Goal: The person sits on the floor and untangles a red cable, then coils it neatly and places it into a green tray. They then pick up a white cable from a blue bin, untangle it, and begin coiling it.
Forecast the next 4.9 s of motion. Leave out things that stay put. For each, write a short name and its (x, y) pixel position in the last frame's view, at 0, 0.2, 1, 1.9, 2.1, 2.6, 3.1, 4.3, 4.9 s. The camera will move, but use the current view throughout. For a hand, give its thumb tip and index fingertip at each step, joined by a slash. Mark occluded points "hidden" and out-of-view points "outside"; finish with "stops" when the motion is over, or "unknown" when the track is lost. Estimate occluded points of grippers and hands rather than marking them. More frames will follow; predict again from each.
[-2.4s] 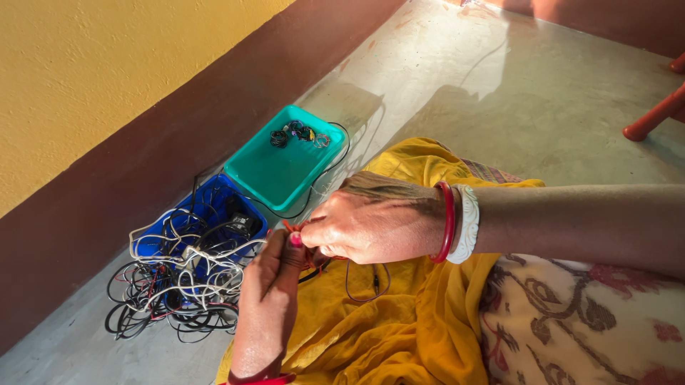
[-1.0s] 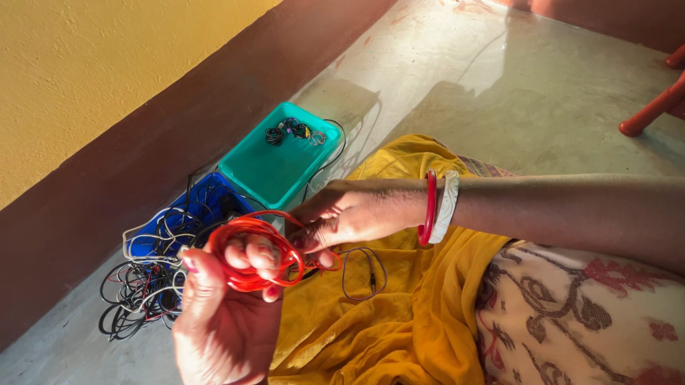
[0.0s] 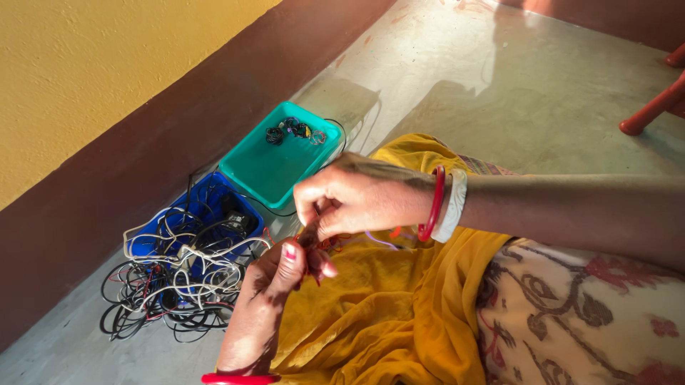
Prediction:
red cable with metal plugs: (312, 255) (312, 267) (306, 253) (242, 230) (227, 225) (229, 232) (300, 247) (307, 261) (297, 247)
thin purple cable: (379, 241) (367, 235) (343, 261) (305, 251) (313, 253) (335, 258) (346, 280) stops
left hand: (300, 246)/(325, 254) (291, 255)/(315, 267) (295, 236)/(306, 244) (210, 249)/(231, 225) (230, 231)/(229, 210) (227, 235)/(239, 229) (289, 253)/(306, 268) (275, 269)/(308, 253) (275, 256)/(299, 243)
right hand: (309, 233)/(318, 226) (313, 231)/(310, 231) (322, 255)/(332, 244) (311, 240)/(311, 243) (315, 263)/(319, 263) (329, 281)/(326, 263) (292, 229)/(266, 221) (299, 217)/(289, 216) (305, 249)/(301, 231)

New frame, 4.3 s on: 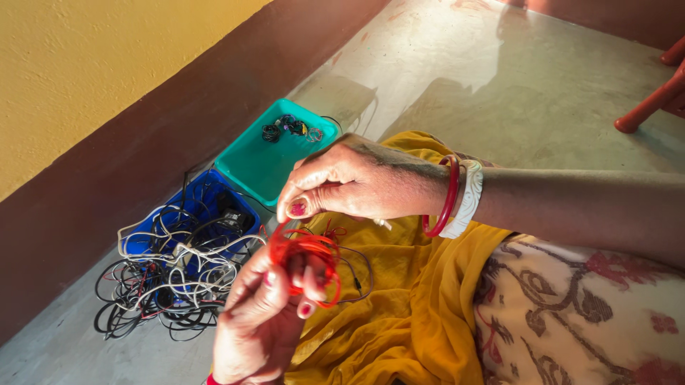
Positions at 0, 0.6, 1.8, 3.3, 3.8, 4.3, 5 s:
red cable with metal plugs: (304, 260) (293, 246) (316, 245) (353, 269) (371, 247) (374, 221) (364, 200)
left hand: (271, 268)/(305, 252) (272, 256)/(295, 242) (276, 244)/(322, 234) (346, 292)/(363, 275) (373, 275)/(367, 259) (370, 242)/(362, 231) (363, 202)/(362, 197)
right hand: (295, 216)/(285, 215) (302, 248)/(297, 230) (331, 246)/(322, 229) (362, 252)/(338, 247) (375, 236)/(353, 233) (387, 210)/(367, 210) (368, 187)/(369, 183)

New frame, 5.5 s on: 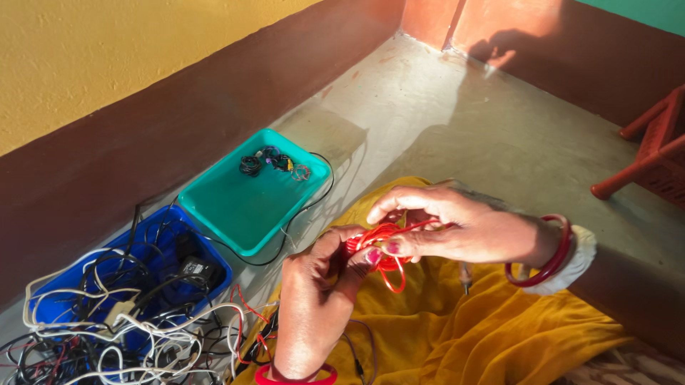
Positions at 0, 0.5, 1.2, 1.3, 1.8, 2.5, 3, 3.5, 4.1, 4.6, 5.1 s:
red cable with metal plugs: (380, 249) (368, 262) (310, 274) (318, 282) (335, 274) (350, 263) (336, 237) (333, 230) (349, 254) (354, 239) (348, 246)
left hand: (368, 258)/(368, 240) (344, 273)/(345, 249) (293, 277)/(301, 256) (299, 274)/(309, 260) (316, 267)/(323, 248) (333, 260)/(334, 243) (323, 235)/(313, 229) (325, 239)/(315, 232) (331, 265)/(331, 226) (340, 259)/(333, 228) (321, 252)/(323, 226)
right hand: (395, 244)/(376, 226) (408, 233)/(411, 225) (375, 249)/(372, 241) (374, 231)/(367, 222) (368, 245)/(356, 220) (371, 245)/(349, 228) (367, 258)/(340, 196) (343, 276)/(342, 255) (423, 156)/(407, 156) (408, 173)/(400, 156) (373, 269)/(353, 210)

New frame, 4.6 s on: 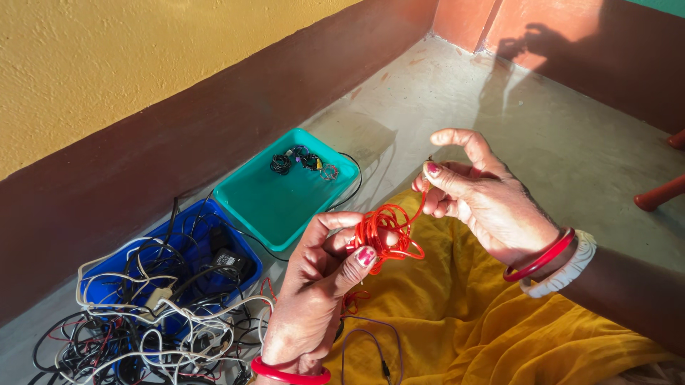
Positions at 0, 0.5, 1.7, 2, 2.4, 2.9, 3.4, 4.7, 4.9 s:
red cable with metal plugs: (383, 235) (378, 242) (379, 250) (386, 254) (394, 253) (391, 248) (385, 236) (401, 269) (400, 268)
left hand: (370, 254)/(363, 224) (352, 246)/(353, 222) (340, 239)/(356, 211) (348, 245)/(359, 213) (367, 259)/(367, 217) (381, 257)/(384, 235) (376, 246)/(377, 222) (377, 254)/(399, 261) (372, 253)/(395, 261)
right hand: (439, 171)/(431, 155) (403, 266)/(384, 207) (406, 253)/(404, 228) (414, 249)/(390, 235) (409, 245)/(398, 243) (413, 240)/(398, 232) (421, 254)/(400, 226) (424, 273)/(396, 244) (432, 246)/(395, 235)

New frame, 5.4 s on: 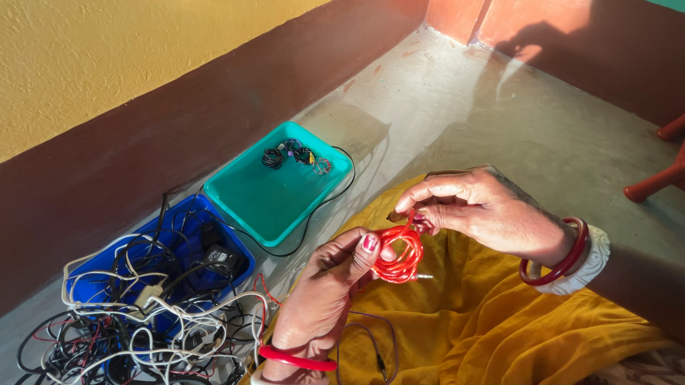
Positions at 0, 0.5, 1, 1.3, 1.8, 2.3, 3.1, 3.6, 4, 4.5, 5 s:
red cable with metal plugs: (397, 253) (396, 247) (394, 233) (395, 233) (385, 227) (384, 233) (380, 235) (392, 245) (408, 263) (392, 238) (373, 235)
left hand: (372, 240)/(392, 253) (373, 238)/(389, 244) (380, 231)/(378, 221) (377, 232)/(383, 221) (369, 224)/(373, 217) (369, 225)/(376, 221) (370, 220)/(376, 221) (378, 224)/(375, 215) (412, 256)/(415, 235) (379, 237)/(375, 215) (371, 224)/(364, 214)
right hand: (423, 215)/(402, 209) (418, 210)/(402, 211) (424, 196)/(404, 198) (417, 211)/(400, 208) (425, 202)/(392, 204) (391, 279)/(382, 208) (390, 272)/(381, 228) (411, 220)/(413, 206) (423, 197)/(418, 203) (414, 201)/(402, 193) (406, 234)/(392, 221)

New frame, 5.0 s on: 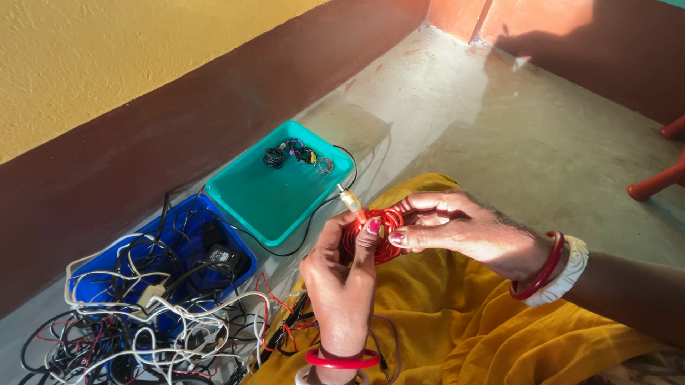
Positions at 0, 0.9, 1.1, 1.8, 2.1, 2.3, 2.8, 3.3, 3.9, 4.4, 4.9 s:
red cable with metal plugs: (375, 235) (387, 236) (381, 227) (389, 222) (391, 227) (392, 230) (388, 222) stops
left hand: (372, 224)/(366, 215) (372, 234)/(378, 233) (366, 230)/(367, 222) (376, 229)/(374, 224) (365, 230)/(379, 225) (364, 231)/(378, 224) (370, 228)/(376, 221) (373, 229)/(383, 224) (353, 226)/(384, 229) (361, 226)/(379, 220) (354, 226)/(374, 231)
right hand: (408, 235)/(394, 222) (413, 232)/(399, 222) (406, 231)/(392, 210) (404, 222)/(392, 214) (409, 228)/(395, 218) (409, 229)/(397, 222) (410, 225)/(392, 208) (412, 220)/(397, 211) (418, 226)/(400, 204) (420, 239)/(411, 209) (424, 247)/(401, 246)

